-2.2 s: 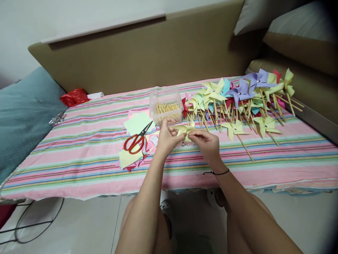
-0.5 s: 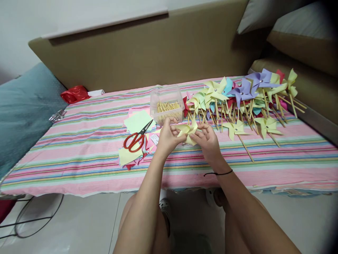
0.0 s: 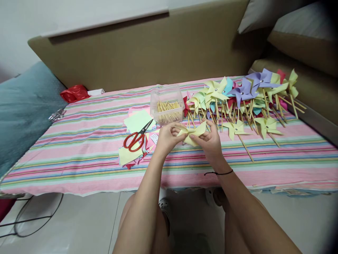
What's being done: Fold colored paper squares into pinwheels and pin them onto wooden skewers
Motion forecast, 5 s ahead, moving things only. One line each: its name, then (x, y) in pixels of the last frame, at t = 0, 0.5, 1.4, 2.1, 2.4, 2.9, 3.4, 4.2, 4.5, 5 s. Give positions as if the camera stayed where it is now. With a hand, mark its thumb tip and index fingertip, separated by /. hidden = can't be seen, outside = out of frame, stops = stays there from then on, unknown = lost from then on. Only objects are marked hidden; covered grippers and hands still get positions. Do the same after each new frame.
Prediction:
yellow paper pinwheel: (191, 133) (192, 135) (193, 137) (192, 135) (188, 133) (171, 131) (184, 142) (156, 133) (157, 133) (157, 149)
wooden skewer: hidden hidden hidden hidden hidden hidden hidden hidden (162, 81) (190, 133)
left hand: (190, 135)/(186, 129) (189, 136)/(188, 133) (187, 139)/(189, 136) (193, 139)/(190, 133) (190, 137)/(184, 129) (172, 130)/(169, 126) (177, 147)/(178, 133) (149, 136)/(154, 126) (150, 134)/(152, 125) (156, 149)/(153, 130)
right hand: (191, 135)/(202, 119) (190, 136)/(202, 119) (191, 137)/(202, 120) (192, 135)/(203, 121) (193, 132)/(200, 121) (191, 131)/(195, 125) unknown

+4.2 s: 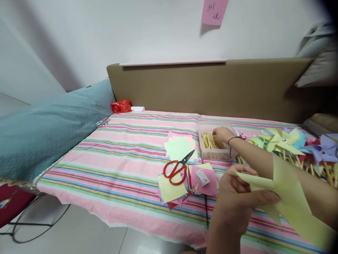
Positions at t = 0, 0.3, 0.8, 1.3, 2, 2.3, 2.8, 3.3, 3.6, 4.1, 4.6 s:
yellow paper pinwheel: (283, 195) (271, 189) (255, 197) hidden hidden hidden hidden hidden outside outside outside
wooden skewer: hidden (229, 116) outside hidden hidden hidden hidden hidden hidden outside outside
left hand: (286, 201)/(254, 176) (283, 197)/(250, 173) (331, 239)/(267, 185) unknown
right hand: (210, 134)/(211, 133) (231, 113)/(230, 111) outside unknown

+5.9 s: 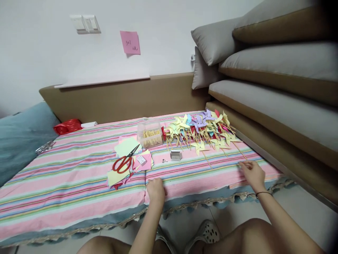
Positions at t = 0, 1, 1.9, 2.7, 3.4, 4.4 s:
pink paper square: (143, 163) (143, 163) (143, 163) (143, 167) (167, 175) (165, 224)
small white labeled packet: (141, 159) hidden (120, 175) (133, 168) (143, 161) (143, 161)
left hand: (161, 190)/(160, 186) (148, 166)/(145, 158) (126, 175)/(119, 170) unknown
right hand: (239, 161)/(243, 164) (169, 181)/(164, 176) (158, 178)/(154, 174) (150, 174)/(146, 169) (177, 194)/(169, 183) (189, 246)/(186, 244)

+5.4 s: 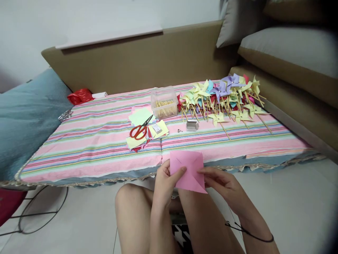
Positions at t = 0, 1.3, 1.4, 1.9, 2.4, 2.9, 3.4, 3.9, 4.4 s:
pink paper square: (187, 171) (189, 187) (189, 188) (191, 190) (189, 186) (190, 187) (190, 189) (201, 172) (189, 178)
left hand: (186, 167)/(184, 160) (192, 185)/(185, 173) (193, 186)/(186, 173) (194, 190)/(188, 176) (191, 185)/(184, 173) (194, 187)/(186, 174) (183, 183)/(176, 172) (196, 184)/(172, 157) (182, 182)/(182, 174)
right hand: (205, 176)/(198, 172) (205, 186)/(204, 191) (203, 187)/(204, 191) (198, 190)/(200, 190) (200, 188)/(207, 167) (199, 189)/(207, 166) (208, 182)/(210, 163) (199, 182)/(210, 164) (207, 186)/(199, 182)

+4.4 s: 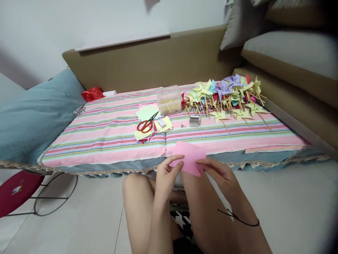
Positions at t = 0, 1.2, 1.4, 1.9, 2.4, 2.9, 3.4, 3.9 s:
pink paper square: (189, 158) (191, 165) (193, 161) (193, 165) (188, 166) (187, 164) (190, 161) (186, 166)
left hand: (183, 162)/(184, 157) (190, 167)/(187, 163) (191, 166)/(189, 163) (189, 165)/(185, 158) (186, 167)/(184, 160) (187, 170)/(183, 159) (188, 167)/(187, 160) (187, 166)/(170, 150)
right hand: (204, 166)/(198, 162) (197, 178)/(194, 177) (196, 169)/(196, 169) (195, 166)/(199, 158) (198, 175)/(194, 172) (198, 169)/(192, 169) (192, 165)/(194, 168) (191, 170)/(196, 175)

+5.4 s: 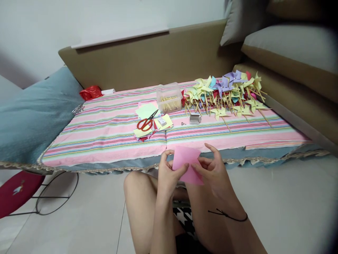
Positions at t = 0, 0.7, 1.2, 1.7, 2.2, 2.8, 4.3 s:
pink paper square: (187, 164) (188, 163) (187, 170) (189, 172) (189, 173) (189, 174) (188, 176)
left hand: (190, 163)/(176, 155) (188, 161)/(177, 155) (181, 161)/(180, 158) (177, 158)/(188, 160) (187, 165)/(186, 164) (189, 166)/(187, 165) (190, 166)/(185, 166)
right hand: (194, 162)/(205, 145) (194, 161)/(205, 145) (191, 165)/(200, 148) (193, 164)/(203, 148) (191, 164)/(201, 147) (190, 166)/(200, 148) (188, 168)/(197, 149)

